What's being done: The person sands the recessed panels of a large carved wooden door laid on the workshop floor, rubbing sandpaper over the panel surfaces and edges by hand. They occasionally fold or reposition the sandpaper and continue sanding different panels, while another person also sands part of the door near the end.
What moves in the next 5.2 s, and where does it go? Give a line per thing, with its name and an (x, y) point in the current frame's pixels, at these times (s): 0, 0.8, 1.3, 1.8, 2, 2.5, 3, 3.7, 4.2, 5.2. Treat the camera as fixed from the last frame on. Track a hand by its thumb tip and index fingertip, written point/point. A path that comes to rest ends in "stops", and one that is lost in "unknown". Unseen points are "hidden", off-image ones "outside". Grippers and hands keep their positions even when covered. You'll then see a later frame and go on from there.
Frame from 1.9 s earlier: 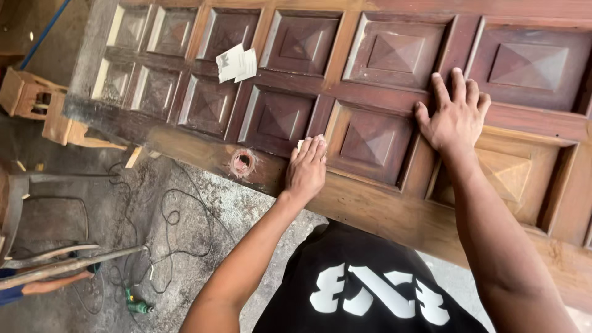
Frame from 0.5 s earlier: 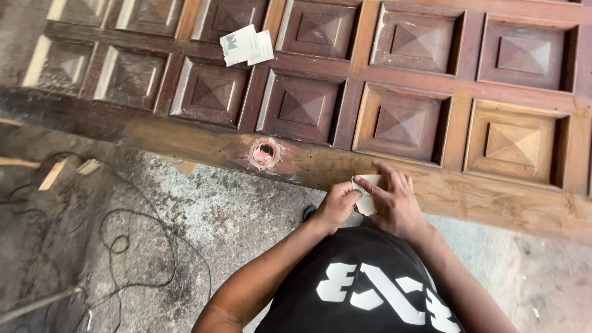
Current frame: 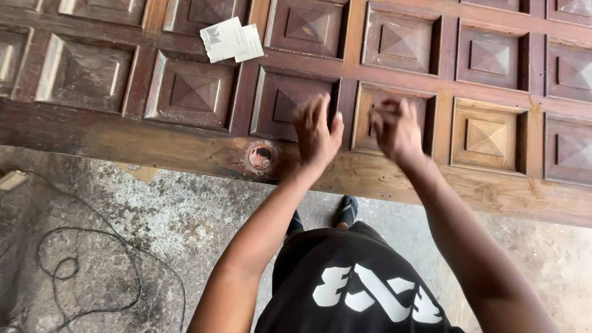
small folded piece of sandpaper: (384, 108) (373, 108) (390, 147) (383, 149) (394, 148) (380, 146) (373, 146) (371, 93) (407, 101) (367, 102)
right hand: (369, 115)/(370, 114) (368, 136)/(374, 140) (386, 160)/(381, 149) (384, 153)/(382, 149) (389, 158)/(379, 150) (389, 155)/(380, 145) (380, 159)/(374, 146) (368, 109)/(372, 100) (402, 107)/(393, 106) (385, 121)/(370, 106)

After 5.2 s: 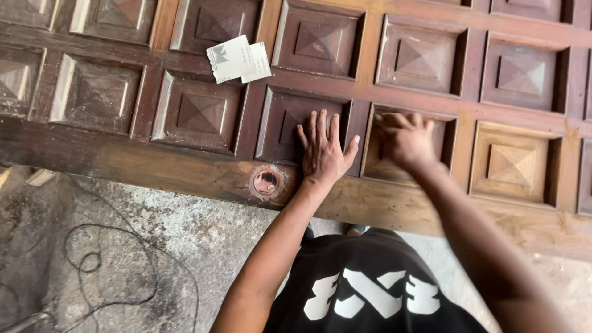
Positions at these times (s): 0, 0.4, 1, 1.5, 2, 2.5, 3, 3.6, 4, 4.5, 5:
small folded piece of sandpaper: (381, 120) (403, 126) (379, 116) (440, 126) (379, 115) (433, 125) (427, 126) (384, 122) (396, 123) (399, 125) (367, 113)
left hand: (355, 138)/(333, 115) (355, 140)/(334, 116) (353, 139)/(334, 117) (352, 139)/(333, 115) (351, 137)/(337, 113) (351, 136)/(334, 113) (339, 133)/(316, 112) (326, 129)/(298, 113) stops
right hand: (399, 141)/(384, 125) (404, 135)/(397, 130) (399, 141)/(400, 138) (419, 126)/(407, 114) (394, 130)/(391, 122) (430, 140)/(418, 133) (424, 135)/(409, 125) (401, 135)/(391, 128) (405, 137)/(392, 131) (398, 134)/(386, 127) (383, 126)/(373, 114)

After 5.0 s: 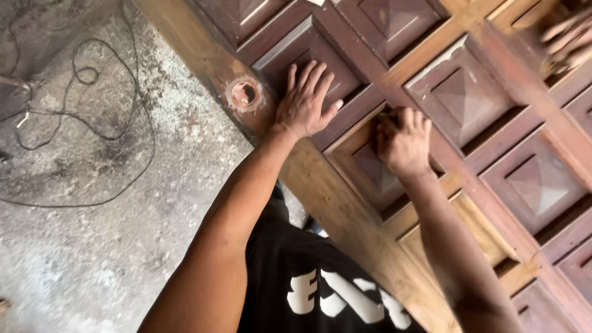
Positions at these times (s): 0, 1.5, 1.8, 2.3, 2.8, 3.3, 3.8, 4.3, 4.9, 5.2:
small folded piece of sandpaper: (387, 118) (386, 109) (369, 141) (337, 199) (334, 195) (341, 153) (355, 130) (339, 135) (340, 135) (348, 133)
left hand: (342, 100)/(331, 69) (344, 95)/(332, 67) (351, 100)/(342, 70) (313, 226)/(328, 182) (330, 212)/(331, 202) (343, 167)/(356, 151) (372, 155)/(381, 135) (388, 137)/(393, 120) (368, 152)/(376, 139) (370, 156)/(375, 143)
right hand: (390, 140)/(391, 123) (374, 130)/(379, 125) (357, 149)/(360, 155) (341, 211)/(343, 204) (346, 205)/(346, 202) (403, 188)/(421, 183) (383, 189)/(412, 177) (382, 194)/(410, 180) stops

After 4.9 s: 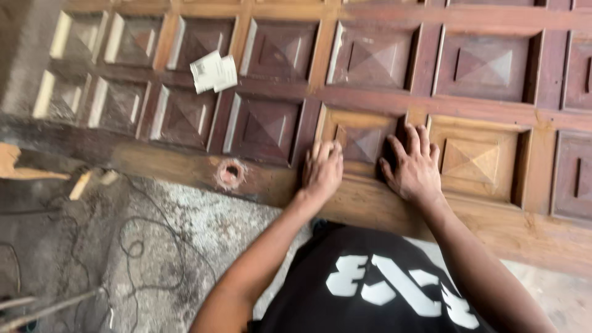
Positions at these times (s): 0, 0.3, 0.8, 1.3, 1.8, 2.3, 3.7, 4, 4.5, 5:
small folded piece of sandpaper: (316, 148) (321, 142) (329, 131) (325, 147) (331, 130) hidden (331, 158) (338, 158) (375, 184) (348, 205)
left hand: (346, 143)/(343, 130) (348, 145)/(345, 133) (355, 143)/(349, 129) (357, 147)/(357, 130) (354, 145)/(352, 129) (339, 142)/(337, 125) (330, 172)/(337, 165) (342, 164)/(342, 164) (346, 189)/(331, 174) (342, 203)/(347, 190)
right hand: (382, 162)/(392, 136) (382, 163)/(391, 136) (382, 163)/(391, 138) (386, 163)/(391, 137) (386, 161)/(391, 136) (385, 161)/(390, 135) (388, 159)/(392, 137) (388, 155)/(394, 135) (370, 179)/(382, 184) (346, 231)/(342, 201)

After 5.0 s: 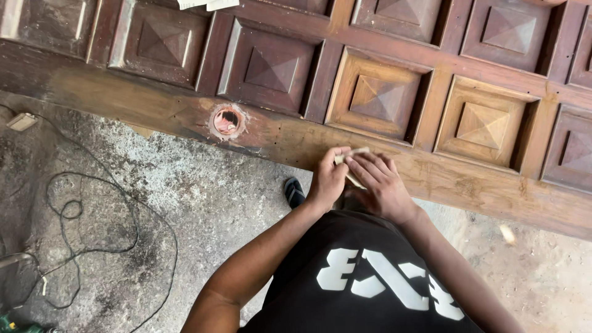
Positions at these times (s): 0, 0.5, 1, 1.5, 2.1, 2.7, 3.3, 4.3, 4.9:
small folded piece of sandpaper: (354, 165) (366, 151) (363, 115) (377, 128) (345, 124) (337, 123) (364, 124) (344, 129) (340, 129)
left hand: (345, 162)/(350, 150) (370, 162)/(364, 155) (307, 72)/(267, 58) (308, 83)/(274, 71) (309, 83)/(274, 69) (308, 84)/(275, 70) (305, 81)/(275, 68) stops
right hand: (353, 191)/(354, 160) (370, 156)/(371, 146) (359, 119)/(371, 110) (359, 130)/(368, 118) (341, 124)/(348, 111) (337, 121)/(344, 112) (340, 121)/(350, 113) (339, 133)/(333, 127) (348, 136)/(336, 127)

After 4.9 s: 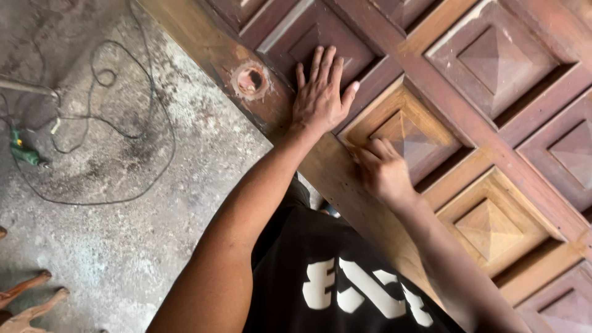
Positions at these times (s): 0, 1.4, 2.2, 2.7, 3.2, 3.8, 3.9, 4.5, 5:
small folded piece of sandpaper: (357, 151) (358, 149) (391, 147) (406, 164) (456, 158) (417, 161) (432, 154) hidden hidden
left hand: (355, 82)/(337, 56) (355, 85)/(337, 57) (358, 81)/(338, 53) (358, 83)/(337, 54) (362, 83)/(341, 52) (392, 124)/(394, 79) (395, 123)/(396, 78) (392, 123)/(396, 86) (390, 120)/(392, 85)
right hand: (361, 161)/(355, 147) (365, 149)/(364, 140) (389, 162)/(387, 142) (396, 171)/(392, 147) (451, 162)/(457, 156) (415, 158)/(429, 148) (416, 161)/(428, 151) (430, 163)/(441, 151) (424, 168)/(434, 153)

